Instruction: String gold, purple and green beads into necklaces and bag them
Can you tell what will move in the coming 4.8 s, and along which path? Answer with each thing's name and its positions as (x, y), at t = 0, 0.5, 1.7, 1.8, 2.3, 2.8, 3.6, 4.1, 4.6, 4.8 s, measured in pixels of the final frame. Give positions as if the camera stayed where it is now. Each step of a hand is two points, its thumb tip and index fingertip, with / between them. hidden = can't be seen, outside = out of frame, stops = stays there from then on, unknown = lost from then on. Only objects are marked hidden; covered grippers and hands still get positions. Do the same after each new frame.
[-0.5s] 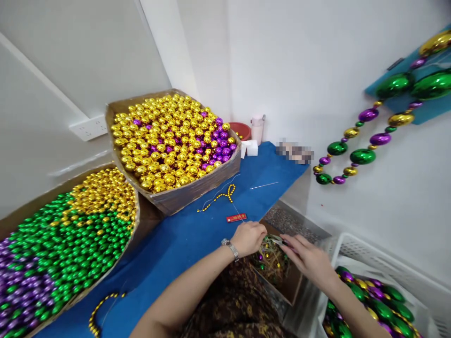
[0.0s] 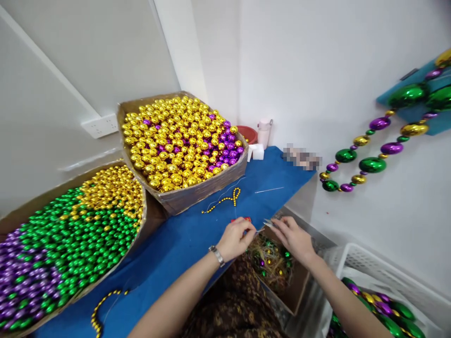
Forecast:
pink thread snips: (271, 224) (264, 210) stops
long beading needle: (269, 190) (269, 190) (218, 235) (218, 235) (217, 236) (217, 237) (205, 241) hidden hidden hidden
gold bead strand on thread: (225, 199) (225, 199) (225, 202) (225, 202) (225, 202) (225, 202) (226, 204) (221, 187) (211, 211) (206, 223)
left hand: (253, 229)/(256, 233) (200, 227)/(201, 229) (206, 238)/(209, 238) (206, 238)/(209, 238) (205, 239)/(209, 239) (205, 239)/(209, 239) (200, 231)/(201, 236) (190, 217)/(190, 222) (165, 245)/(168, 241) (94, 259)/(101, 249)
right hand: (274, 226)/(273, 219) (269, 198)/(268, 192) (229, 241)/(223, 239) (229, 241)/(223, 239) (227, 241)/(222, 239) (227, 242)/(222, 240) (216, 244)/(206, 239) (215, 135)/(218, 146) unknown

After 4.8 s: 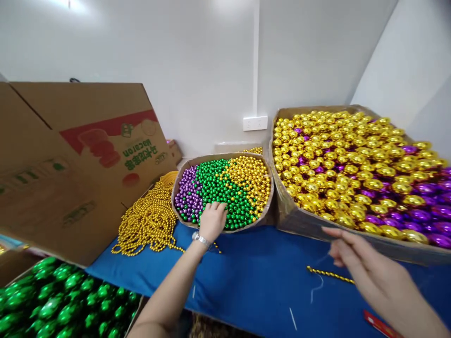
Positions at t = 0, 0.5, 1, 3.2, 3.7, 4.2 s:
gold bead strand on thread: (331, 274) (370, 287) (375, 287) hidden hidden (386, 285)
small green bead: hidden (240, 217) (254, 226) hidden hidden (350, 302)
left hand: (228, 213)/(231, 209) (237, 212)/(240, 212) (253, 223)/(256, 222) (378, 185)/(376, 185) (360, 209)/(363, 206) (347, 188)/(347, 184)
right hand: (339, 247)/(324, 232) (293, 273)/(281, 264) (300, 273)/(286, 263) unknown

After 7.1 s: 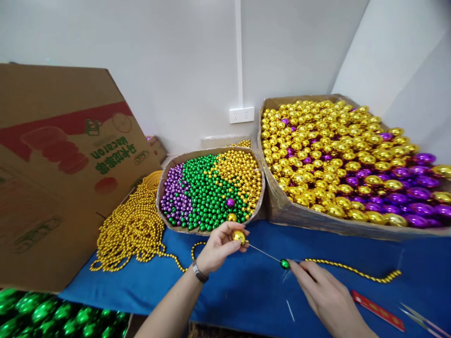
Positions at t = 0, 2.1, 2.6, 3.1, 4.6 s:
long beading needle: (266, 253) (259, 249) (257, 256) (259, 255) (257, 262)
gold bead strand on thread: (356, 270) (364, 265) (345, 262) (327, 259) (348, 267)
small green bead: (285, 264) (277, 263) (272, 265) (270, 266) (264, 266)
large gold bead: (239, 238) (265, 254) (261, 259) (261, 258) (254, 257)
right hand: (306, 275)/(288, 263) (287, 269)/(277, 267) (282, 273)/(270, 265) (276, 278)/(267, 267) (272, 274)/(263, 264)

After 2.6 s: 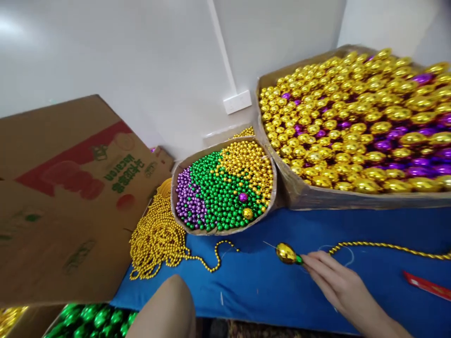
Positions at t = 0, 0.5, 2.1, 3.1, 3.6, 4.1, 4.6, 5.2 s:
long beading needle: (280, 251) (282, 249) (282, 257) hidden hidden hidden (256, 275) (267, 274)
gold bead strand on thread: (389, 246) (365, 244) (394, 252) hidden hidden hidden (353, 257) (355, 258)
small green bead: (299, 259) (297, 259) (290, 261) hidden hidden hidden (311, 274) (310, 274)
large gold bead: (285, 253) (286, 252) (278, 252) hidden hidden hidden (302, 278) (301, 276)
large green bead: hidden hidden hidden hidden hidden (182, 284) (221, 261) (244, 267)
right hand: (312, 266)/(297, 259) (306, 273)/(294, 261) (301, 268)/(289, 258) unknown

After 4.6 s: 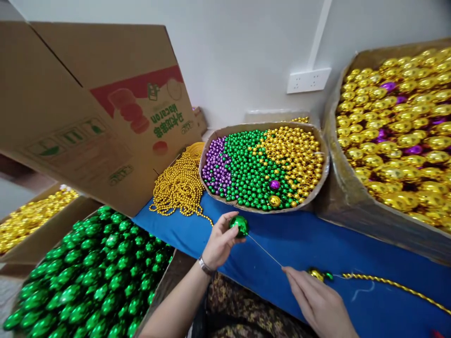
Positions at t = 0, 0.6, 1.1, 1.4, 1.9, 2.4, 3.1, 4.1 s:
long beading needle: (266, 252) (278, 256) (280, 256) (284, 236) (299, 235) (310, 234) (293, 233) (296, 236)
gold bead strand on thread: (398, 285) (400, 287) (415, 292) (434, 300) outside outside outside outside
large gold bead: (316, 275) (316, 273) (318, 275) (319, 276) (322, 276) (325, 277) hidden hidden
large green bead: (239, 226) (262, 240) (270, 243) (294, 247) (305, 247) (317, 245) (302, 245) (298, 255)
small gold bead: hidden hidden hidden hidden hidden (294, 184) (280, 212) hidden
left hand: (239, 228)/(237, 214) (264, 251)/(255, 218) (275, 257)/(267, 225) (277, 229)/(275, 209) (296, 186)/(298, 188) (295, 183)/(299, 181) (279, 210)/(283, 205) (303, 222)/(304, 222)
right hand: (294, 281)/(281, 269) (293, 274)/(282, 265) (294, 272)/(279, 260) (309, 272)/(296, 260) (323, 272)/(309, 261) (334, 273)/(319, 261) (326, 274)/(310, 260) (305, 254)/(294, 241)

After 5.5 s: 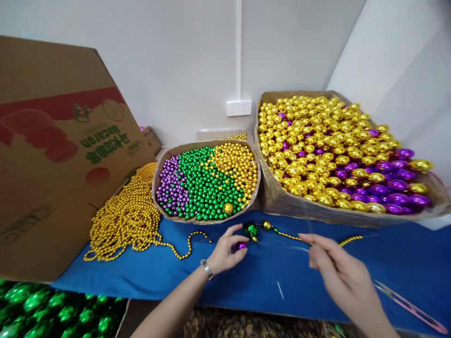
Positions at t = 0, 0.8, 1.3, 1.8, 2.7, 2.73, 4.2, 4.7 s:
long beading needle: (309, 228) (250, 255) (249, 256) (244, 245) (242, 239) (242, 240) (257, 240) (249, 245)
gold bead strand on thread: (296, 238) (315, 245) (314, 248) (310, 245) (318, 246) (318, 246) (314, 247) (313, 246)
large purple bead: (242, 247) (228, 241) (234, 246) (254, 254) (253, 251) (253, 251) (268, 250) (258, 255)
small gold bead: (254, 238) (259, 251) (258, 252) hidden hidden hidden hidden hidden
left hand: (246, 247)/(248, 238) (231, 240)/(230, 227) (238, 248)/(237, 235) (187, 199)/(188, 195) (220, 222)/(225, 216) (220, 223)/(225, 216) (202, 198)/(205, 196) (199, 188)/(201, 185)
right hand: (313, 249)/(300, 238) (273, 271)/(263, 263) (266, 270)/(257, 264) (270, 270)/(262, 260) (268, 265)/(259, 257) (269, 265)/(259, 257) (283, 269)/(275, 261) (273, 269)/(264, 262)

